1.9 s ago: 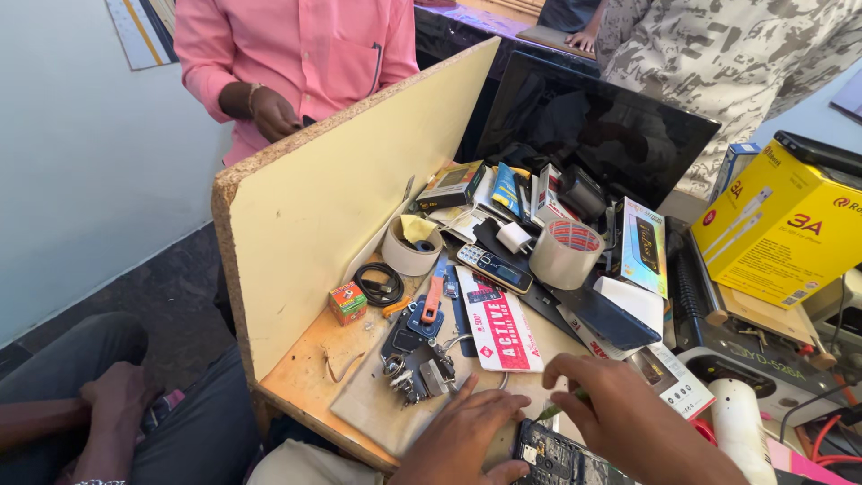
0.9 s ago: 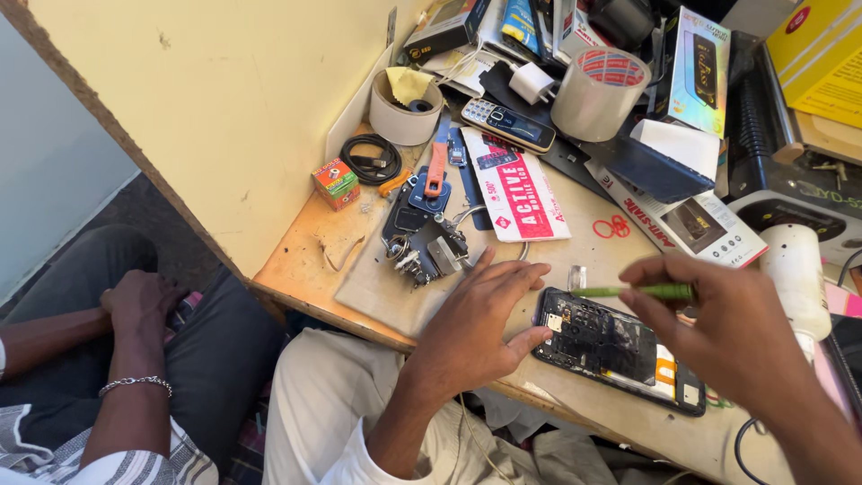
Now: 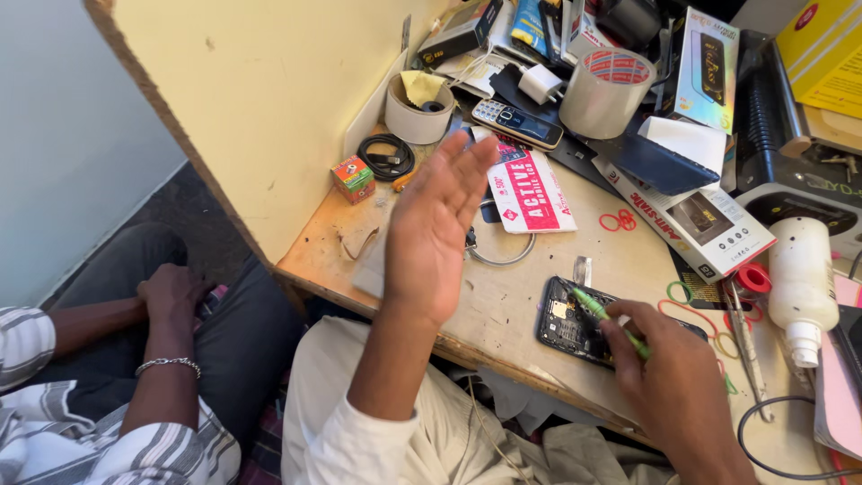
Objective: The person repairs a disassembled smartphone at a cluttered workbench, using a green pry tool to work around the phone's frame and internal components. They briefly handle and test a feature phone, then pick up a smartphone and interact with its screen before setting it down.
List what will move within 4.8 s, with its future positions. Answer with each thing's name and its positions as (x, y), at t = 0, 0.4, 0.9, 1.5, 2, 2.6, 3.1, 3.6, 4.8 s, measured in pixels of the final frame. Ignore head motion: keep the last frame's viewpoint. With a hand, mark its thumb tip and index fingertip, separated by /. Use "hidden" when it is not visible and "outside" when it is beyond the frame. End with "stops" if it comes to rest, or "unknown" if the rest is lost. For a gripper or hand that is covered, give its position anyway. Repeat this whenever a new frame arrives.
green precision screwdriver: (609, 322) (605, 305) (616, 301) (623, 314) (613, 315) (595, 326) (603, 320) (576, 332) (583, 326)
left hand: (433, 168)/(464, 138) (400, 141)/(449, 116) (390, 122)/(435, 96) (547, 359)/(579, 257) (545, 357)/(573, 255) (547, 355)/(567, 257) (547, 357)/(566, 262) (548, 358)/(564, 265) (576, 334)/(597, 316)
right hand: (604, 330)/(617, 316) (604, 324)/(614, 306) (619, 311)/(632, 298) (602, 322)/(619, 314) (593, 327)/(609, 320) (598, 318)/(668, 356) (578, 329)/(598, 328) (582, 344)/(586, 325) (556, 350)/(519, 238)

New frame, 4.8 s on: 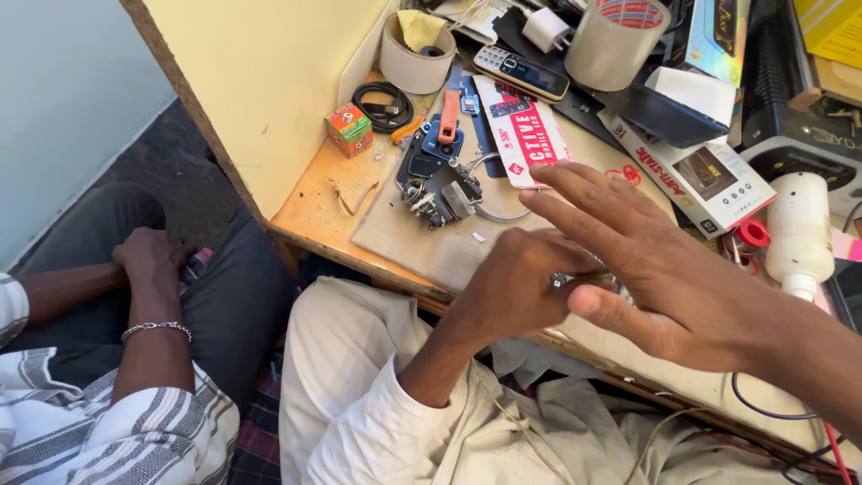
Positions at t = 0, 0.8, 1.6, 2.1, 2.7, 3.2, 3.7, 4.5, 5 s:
green precision screwdriver: (593, 279) hidden hidden hidden hidden hidden (795, 285) (694, 294) (714, 298)
left hand: (580, 289)/(601, 271) (566, 277)/(584, 252) (570, 288)/(576, 256) (544, 313)/(567, 214) (540, 306)/(566, 226) (531, 302)/(555, 221) (534, 253)/(532, 249) (568, 249)/(574, 232) (596, 267)/(579, 207)
right hand: (575, 299)/(533, 188) (556, 289)/(506, 192) (577, 250)/(619, 241) (582, 281)/(574, 268) (582, 305)/(565, 281) (570, 282)/(584, 271) (801, 305)/(793, 288) (682, 294)/(728, 286) (701, 292)/(747, 284)

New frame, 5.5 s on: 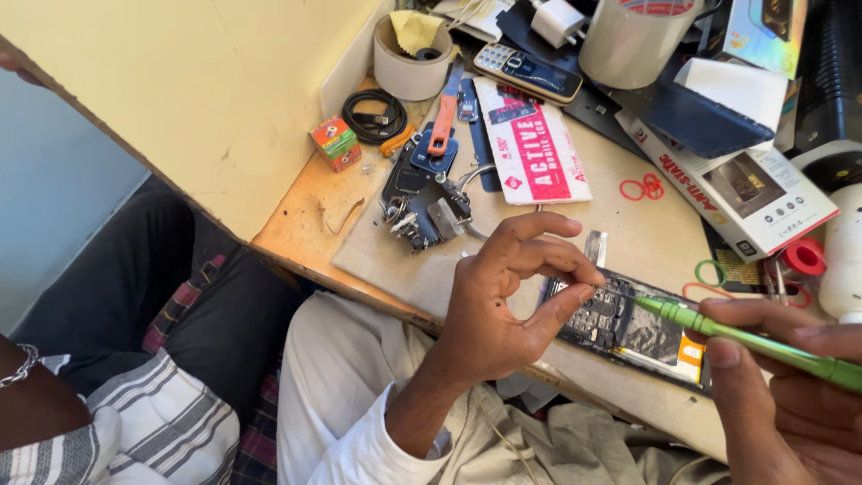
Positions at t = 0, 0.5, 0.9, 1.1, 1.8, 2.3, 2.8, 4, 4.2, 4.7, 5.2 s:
green precision screwdriver: (738, 338) (744, 340) (747, 328) (741, 305) (682, 288) (701, 311) (705, 317) (700, 312) (707, 299) (669, 277) (659, 270)
left hand: (591, 292)/(574, 224) (591, 292)/(581, 226) (593, 298)/(593, 231) (577, 293)/(578, 216) (553, 307)/(562, 255) (579, 305)/(566, 279) (567, 296)/(566, 280) (565, 304)/(565, 289) (563, 303)/(563, 278) (559, 310)/(566, 261) (556, 311)/(566, 261)
right hand: (724, 337)/(784, 320) (722, 338)/(775, 328) (713, 329)/(769, 311) (706, 317)/(752, 284) (659, 298)/(696, 260) (690, 313)/(734, 290) (697, 324)/(746, 298) (683, 316)/(724, 281) (682, 302)/(721, 272) (646, 287)/(685, 244) (634, 283)/(667, 242)

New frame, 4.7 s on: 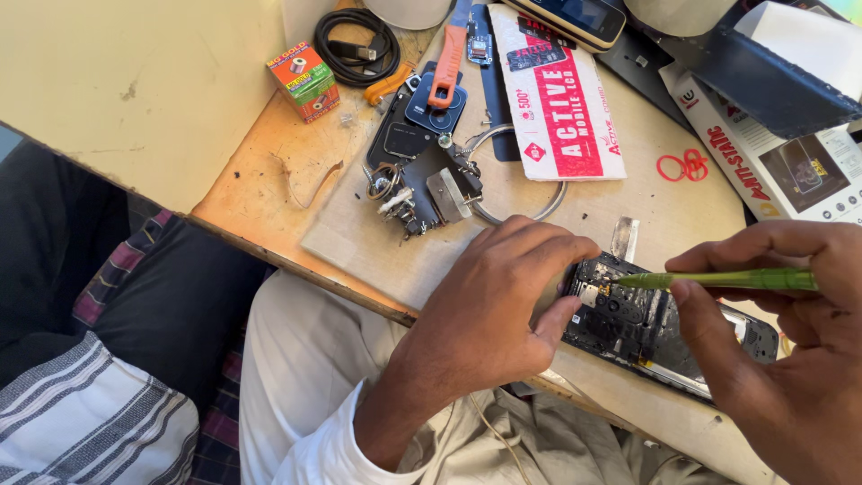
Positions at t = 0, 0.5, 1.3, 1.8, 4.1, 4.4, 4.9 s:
green precision screwdriver: (714, 280) (704, 273) (723, 370) (730, 354) (677, 173) (649, 199) (682, 189)
silver-blue smartphone with lit screen: hidden hidden hidden hidden hidden outside (509, 383)
left hand: (574, 308)/(589, 252) (569, 308)/(588, 252) (562, 332)/(571, 256) (565, 330)/(574, 266) unknown
right hand: (681, 289)/(740, 243) (668, 284)/(719, 240) (721, 365)/(725, 353) (713, 354)/(726, 348) (625, 190)/(683, 143) (620, 212)/(660, 171) (680, 287)/(690, 232)

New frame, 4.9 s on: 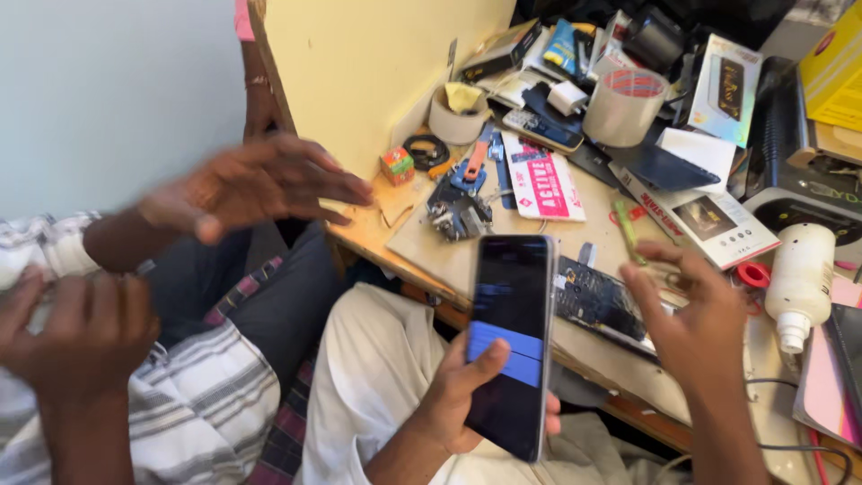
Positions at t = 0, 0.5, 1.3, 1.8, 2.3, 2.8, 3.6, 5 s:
silver-blue smartphone with lit screen: (510, 345) (695, 407) (684, 419) (650, 411) (648, 409) (656, 409) (652, 390) (680, 407)
left hand: (493, 350)/(530, 353) (605, 402)/(629, 361) (581, 344)/(615, 369) (585, 404)/(610, 384) (565, 338)/(594, 360) (579, 350)/(605, 367) (574, 338)/(597, 351) outside/(651, 367)
right hand: (619, 280)/(627, 252) (766, 439)/(781, 341) (658, 467)/(749, 343) (643, 443)/(692, 340) (653, 445)/(693, 345) (656, 441)/(686, 347) (669, 417)/(687, 346) (712, 426)/(720, 312)

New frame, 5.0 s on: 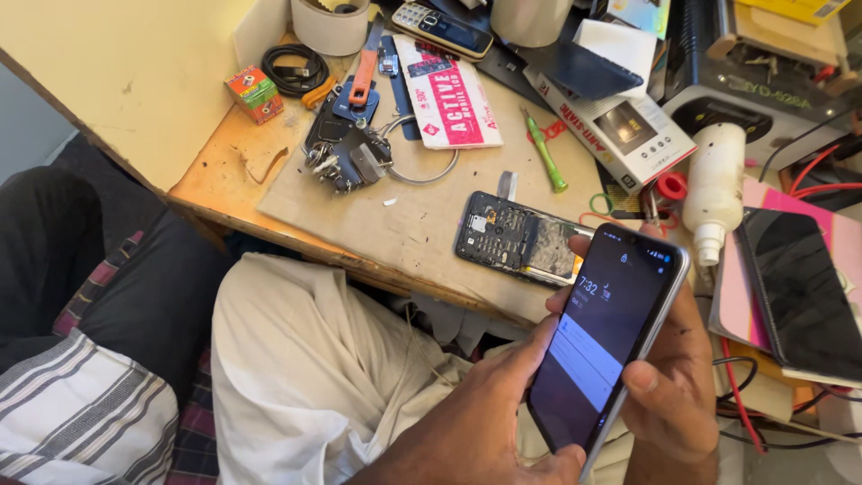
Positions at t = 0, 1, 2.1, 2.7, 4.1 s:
silver-blue smartphone with lit screen: (606, 348) (591, 331) (494, 300) (451, 288) (440, 340)
left hand: (580, 458)/(575, 305) (603, 452)/(572, 294) (461, 272)/(493, 282) (433, 274)/(481, 292) (428, 376)/(417, 315)
right hand: (639, 368)/(640, 235) (628, 331)/(608, 234) (769, 338)/(628, 226) (468, 367)/(476, 316) (530, 374)/(561, 363)

